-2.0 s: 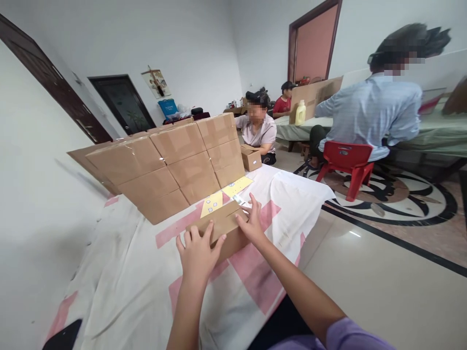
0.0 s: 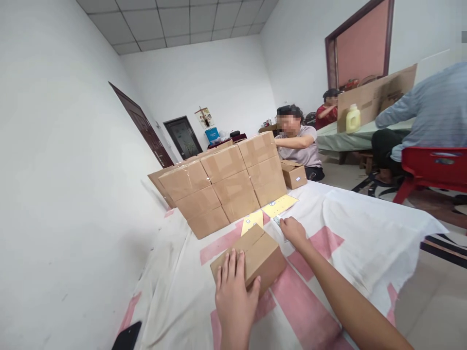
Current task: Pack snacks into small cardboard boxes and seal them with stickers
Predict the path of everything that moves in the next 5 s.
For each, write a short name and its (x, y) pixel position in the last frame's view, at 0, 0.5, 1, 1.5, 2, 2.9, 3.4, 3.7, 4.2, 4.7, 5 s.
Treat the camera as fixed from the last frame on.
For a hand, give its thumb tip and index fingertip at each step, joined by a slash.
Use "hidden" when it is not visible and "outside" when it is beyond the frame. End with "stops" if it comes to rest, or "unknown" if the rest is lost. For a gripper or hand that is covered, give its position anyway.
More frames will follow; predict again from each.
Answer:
right hand: (282, 219)/(284, 228) (281, 219)/(282, 228) (280, 217)/(285, 232) (279, 216)/(287, 228) (273, 223)/(276, 232) (275, 232)/(278, 239) (273, 227)/(279, 230) (270, 236)/(278, 230) (274, 233)/(278, 226) stops

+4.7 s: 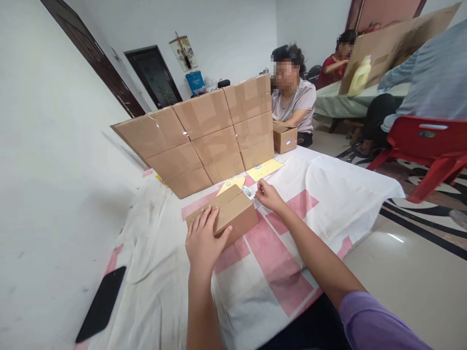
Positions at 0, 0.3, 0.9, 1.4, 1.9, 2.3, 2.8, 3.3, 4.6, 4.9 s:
right hand: (259, 195)/(260, 191) (257, 196)/(260, 191) (258, 192)/(264, 188) (260, 193)/(266, 190) (261, 197)/(267, 195) (261, 202)/(265, 197) (261, 199)/(264, 202) (255, 199)/(263, 203) (259, 197)/(262, 197) (262, 195)/(261, 192)

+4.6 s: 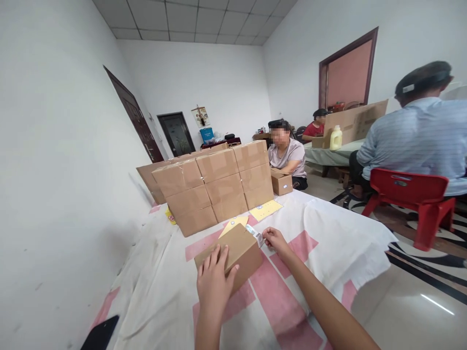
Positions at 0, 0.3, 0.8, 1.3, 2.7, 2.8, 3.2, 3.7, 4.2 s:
small brown cardboard box: (233, 257) (232, 260) (245, 273) (240, 273) (234, 282) stops
strip of clear tape: hidden hidden (262, 232) (249, 250) (234, 247) (237, 249) (238, 259) stops
left hand: (230, 263)/(227, 247) (237, 265)/(229, 251) (255, 279)/(242, 265) (251, 260)/(244, 242) (228, 239)/(225, 249) (229, 242)/(224, 253) (232, 249)/(223, 259) (240, 258)/(227, 264) (236, 255)/(223, 255)
right hand: (262, 235)/(264, 235) (264, 233)/(263, 230) (265, 235)/(265, 235) (248, 253)/(246, 250) (240, 252)/(231, 249) (241, 252)/(231, 247) (245, 247)/(232, 244) (246, 247)/(235, 239) (246, 248)/(235, 241)

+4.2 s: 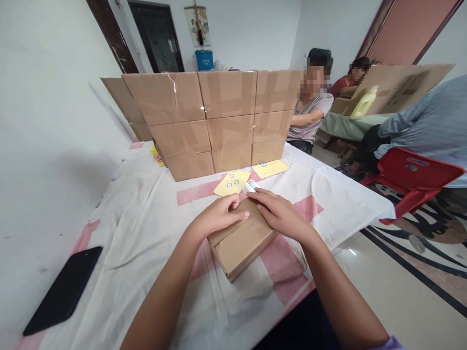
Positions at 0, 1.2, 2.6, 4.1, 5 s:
small brown cardboard box: (239, 238) (255, 212) (251, 245) (253, 243) (256, 250)
strip of clear tape: (244, 214) (242, 225) stops
small blue-and-white sticker: (232, 176) (231, 173) (277, 223) (276, 232) hidden
left hand: (248, 213)/(231, 210) (256, 227)/(237, 211) (247, 232)/(236, 217) (249, 230)/(238, 217) (256, 239)/(241, 222)
right hand: (260, 207)/(245, 196) (231, 174)/(233, 176) (294, 221)/(285, 222) (303, 247)/(298, 228) (307, 254)/(294, 225)

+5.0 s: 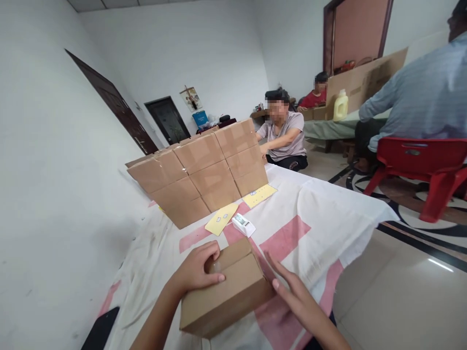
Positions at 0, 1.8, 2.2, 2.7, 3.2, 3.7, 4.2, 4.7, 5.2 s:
small brown cardboard box: (225, 289) hidden (276, 168) (273, 172) (281, 177) stops
left hand: (224, 277)/(211, 262) (158, 237)/(158, 245) (162, 238)/(163, 243) (165, 239)/(165, 242) (283, 185)/(284, 170) (289, 183)/(287, 172) stops

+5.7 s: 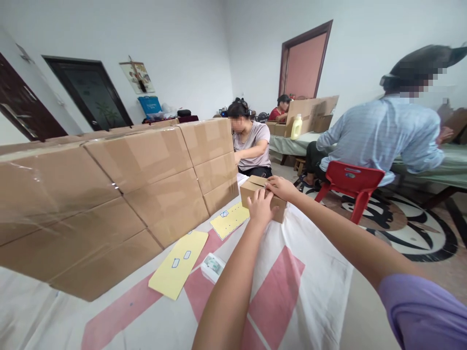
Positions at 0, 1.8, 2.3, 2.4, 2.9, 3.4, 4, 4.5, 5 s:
small brown cardboard box: (263, 197) (250, 179) stops
small brown cardboard box: hidden hidden (28, 254) (32, 243) outside outside hidden hidden outside
yellow snack box: (7, 266) (7, 266) outside outside outside hidden hidden outside outside
left hand: (276, 206)/(274, 192) outside unknown
right hand: (266, 184)/(265, 189) outside/(5, 345) (2, 255)/(29, 227) (20, 254)/(36, 243) outside outside outside outside outside

